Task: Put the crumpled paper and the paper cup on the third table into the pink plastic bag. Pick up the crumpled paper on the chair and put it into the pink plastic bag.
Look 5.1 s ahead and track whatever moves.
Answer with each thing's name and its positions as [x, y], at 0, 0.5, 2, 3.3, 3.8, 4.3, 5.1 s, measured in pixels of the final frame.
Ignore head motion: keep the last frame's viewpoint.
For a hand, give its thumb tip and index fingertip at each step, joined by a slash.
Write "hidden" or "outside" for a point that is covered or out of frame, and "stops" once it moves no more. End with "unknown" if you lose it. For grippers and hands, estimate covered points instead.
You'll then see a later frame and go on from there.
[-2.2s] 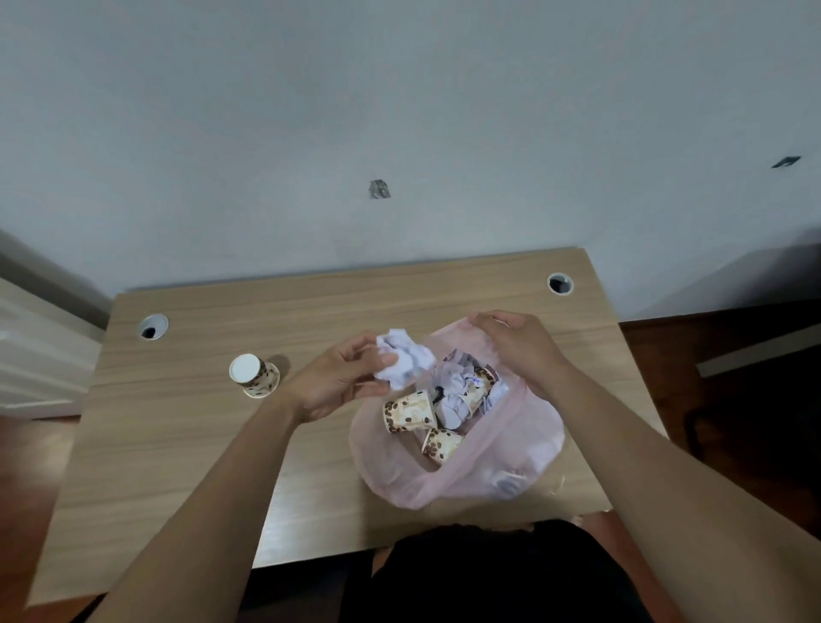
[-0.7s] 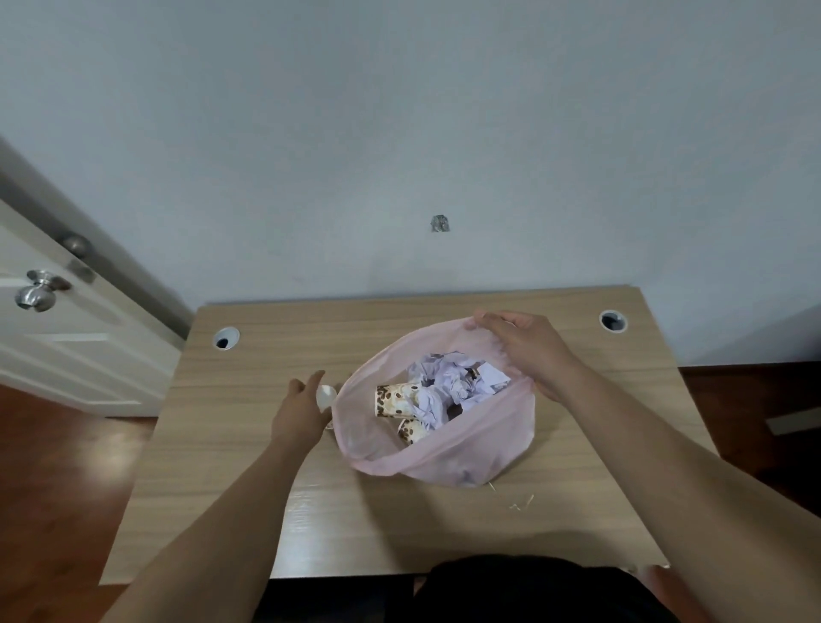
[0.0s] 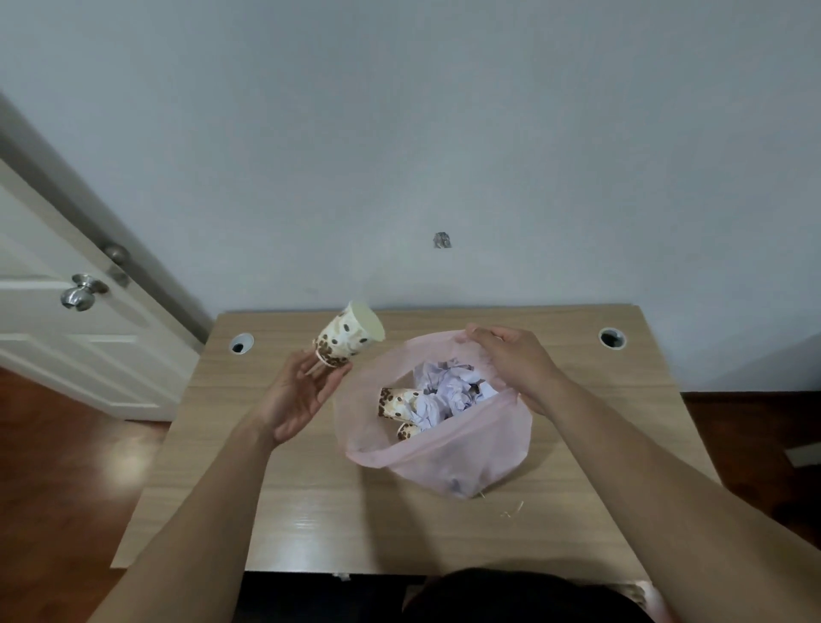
pink plastic bag: [443, 430] [456, 433] [389, 447] [389, 447] [389, 447] [389, 447] [386, 454]
patterned paper cup: [349, 334] [459, 401] outside stops
black mesh office chair: [314, 599] [314, 599] outside outside outside outside outside
left hand: [315, 349]/[339, 348] [420, 392]/[422, 405] outside outside outside outside [328, 464]/[339, 489]
right hand: [472, 324]/[461, 338] [483, 325]/[470, 337] [406, 616]/[407, 589] outside outside outside [388, 386]/[380, 372]

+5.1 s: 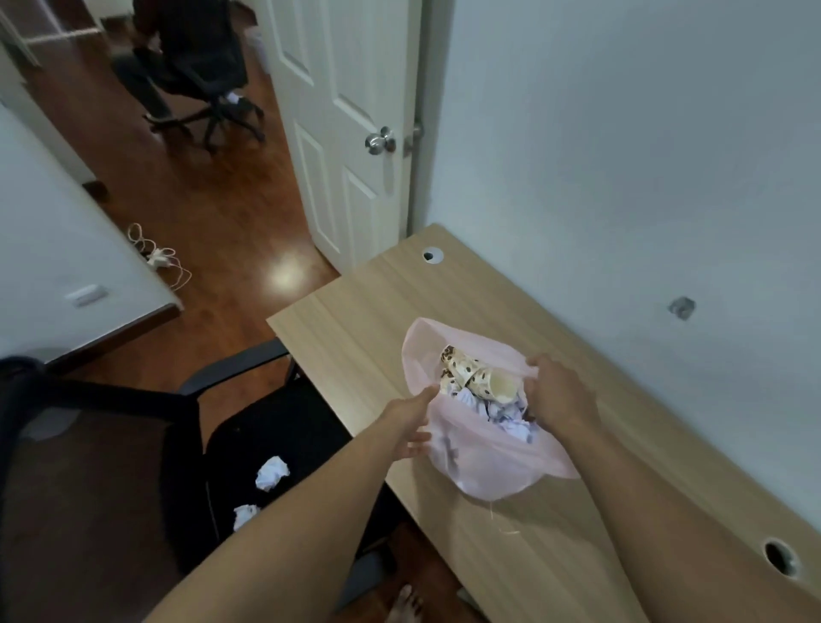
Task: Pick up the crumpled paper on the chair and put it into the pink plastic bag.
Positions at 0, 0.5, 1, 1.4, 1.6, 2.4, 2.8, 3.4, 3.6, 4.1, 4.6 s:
pink plastic bag: [477, 424] [447, 422] [307, 458] [329, 456] [351, 460] [338, 472] [337, 465] [349, 461] stops
crumpled white paper: [245, 516] [245, 516] [245, 516] [245, 516] [245, 516] [235, 518] [229, 519] [283, 469] [300, 479] [311, 483] [311, 483]
left hand: [442, 386]/[430, 411] [365, 404]/[381, 399] [202, 427]/[229, 429] [242, 450]/[266, 460] [267, 465]/[289, 472] [242, 503]/[252, 490] [262, 515]/[248, 510] [307, 474]/[291, 459] [324, 494]/[311, 465] [295, 465]/[280, 448] [287, 476]/[279, 470]
right hand: [531, 378]/[532, 362] [475, 357]/[493, 372] [361, 368]/[373, 398] [379, 378]/[384, 390] [390, 384]/[397, 393] [366, 388]/[375, 363] stops

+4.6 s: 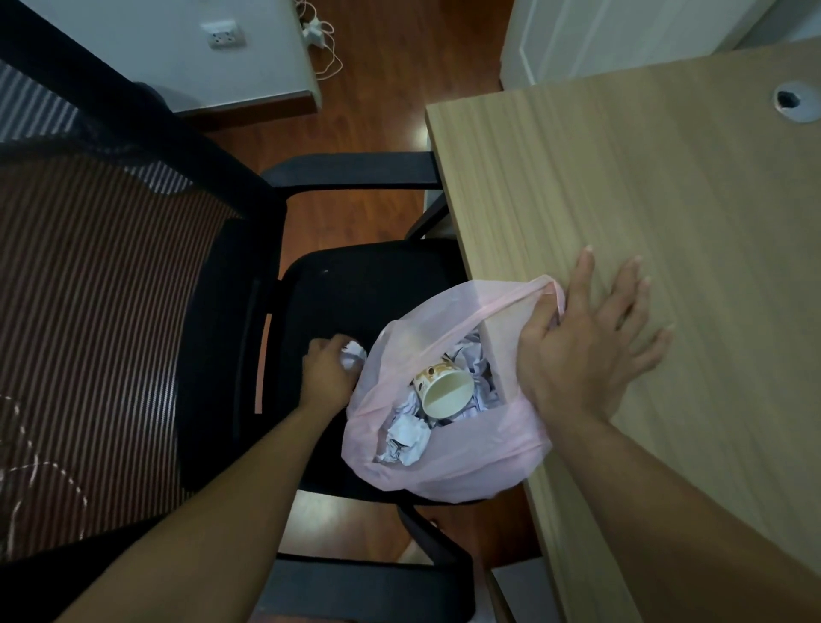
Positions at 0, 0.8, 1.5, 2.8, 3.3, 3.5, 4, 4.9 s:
pink plastic bag: [455, 401] [472, 395] [442, 400] [801, 375] [782, 417] [809, 397] stops
black mesh office chair: [231, 353] [231, 353] [231, 353] [231, 353] [231, 353] [231, 353] [231, 353] [185, 383]
crumpled white paper: [351, 355] [457, 407] [457, 407] hidden hidden hidden hidden hidden
left hand: [361, 364]/[356, 349] [409, 383]/[387, 358] [330, 361]/[343, 394] unknown
right hand: [558, 297]/[604, 255] [556, 296]/[601, 255] [561, 297]/[585, 259] unknown

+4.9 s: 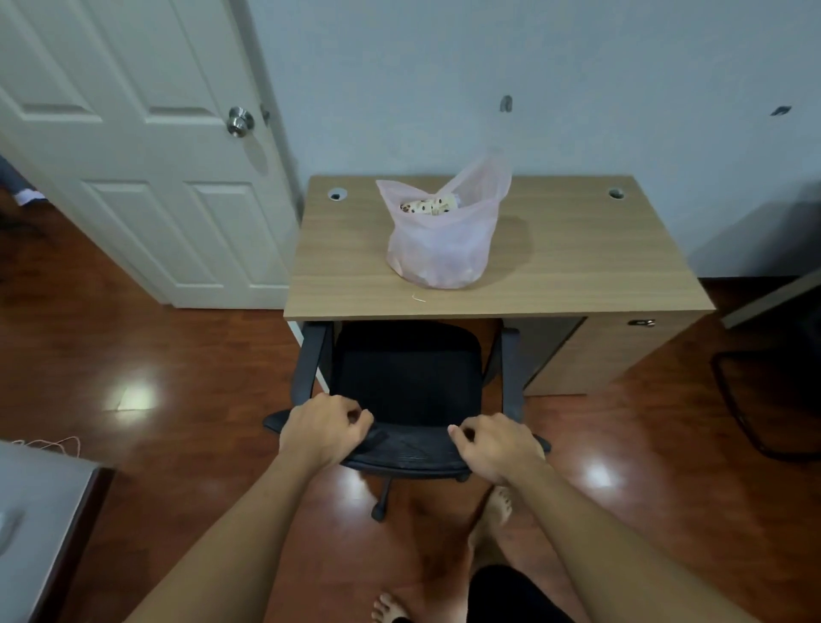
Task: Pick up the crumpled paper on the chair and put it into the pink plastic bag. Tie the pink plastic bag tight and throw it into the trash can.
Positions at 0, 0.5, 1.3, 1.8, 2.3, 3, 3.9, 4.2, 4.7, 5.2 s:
pink plastic bag: [444, 235] [444, 235] [444, 235] [443, 231] [430, 211] [430, 218] [427, 196] [430, 206] [429, 211] [436, 204]
black mesh office chair: [408, 424] [454, 362] [459, 309] stops
left hand: [367, 408]/[350, 427] [427, 319]/[416, 332] [408, 225]/[414, 209] [372, 181]/[376, 182] [339, 143]/[353, 152] [353, 172]/[350, 173] [390, 91]/[395, 100] [457, 126]/[447, 137] [440, 144]/[421, 151] [450, 128]/[435, 141]
right hand: [450, 422]/[459, 438] [504, 327]/[509, 344] [523, 206]/[533, 211] [511, 186]/[509, 186] [515, 149]/[517, 158] [516, 149]/[516, 157] [496, 105]/[502, 105] [450, 81]/[454, 90] [442, 86]/[456, 97] [467, 86]/[446, 106]

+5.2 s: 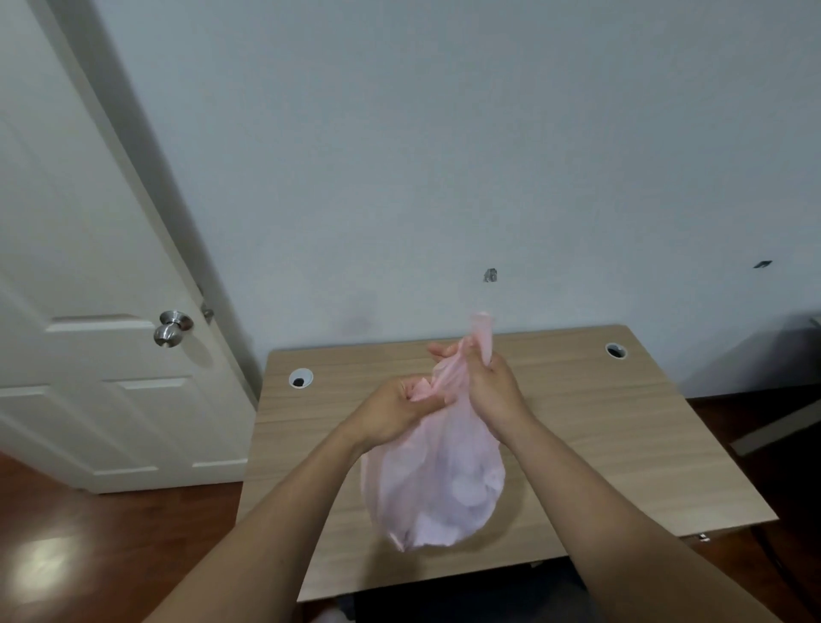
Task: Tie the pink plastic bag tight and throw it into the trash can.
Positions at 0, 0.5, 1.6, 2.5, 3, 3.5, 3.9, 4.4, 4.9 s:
pink plastic bag: [434, 462] [432, 456] [430, 453] [418, 479] [408, 490] [399, 463] [409, 482] [404, 491] [399, 493]
left hand: [451, 396]/[432, 412] [366, 320]/[384, 345] [353, 323]/[391, 358] [404, 365]/[422, 372] [393, 376]/[410, 389] [416, 380]/[419, 387] [405, 367]/[409, 378] [391, 383]/[396, 410] [398, 384]/[396, 409]
right hand: [468, 337]/[442, 358] [409, 394]/[422, 399] [459, 354]/[437, 362] [402, 375]/[417, 327] [412, 377]/[414, 384] [435, 376]/[435, 391] [417, 394]/[413, 392] [408, 426]/[416, 402] [402, 432]/[434, 439]

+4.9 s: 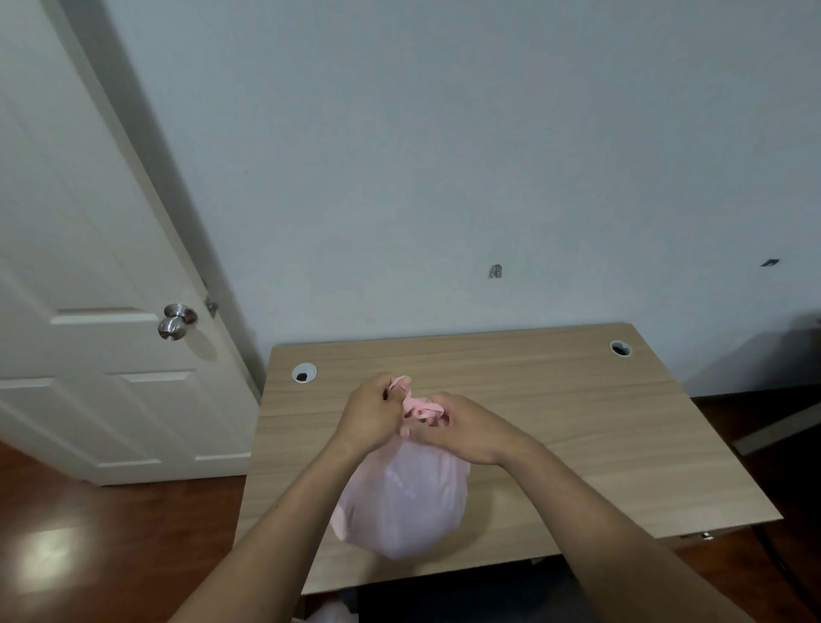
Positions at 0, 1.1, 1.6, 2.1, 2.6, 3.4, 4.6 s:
pink plastic bag: [404, 488] [414, 472] [432, 472] [425, 479] [435, 487] [433, 490] [418, 500]
left hand: [403, 379]/[401, 404] [351, 429]/[344, 454] [389, 372]/[399, 399] [401, 396]/[404, 390] [415, 402]/[410, 408] [423, 403]/[415, 407] [393, 443]/[389, 449]
right hand: [407, 427]/[439, 434] [454, 440]/[466, 457] [449, 374]/[444, 412] [440, 397]/[438, 379] [429, 409]/[422, 403] [430, 397]/[437, 421] [429, 448]/[443, 473]

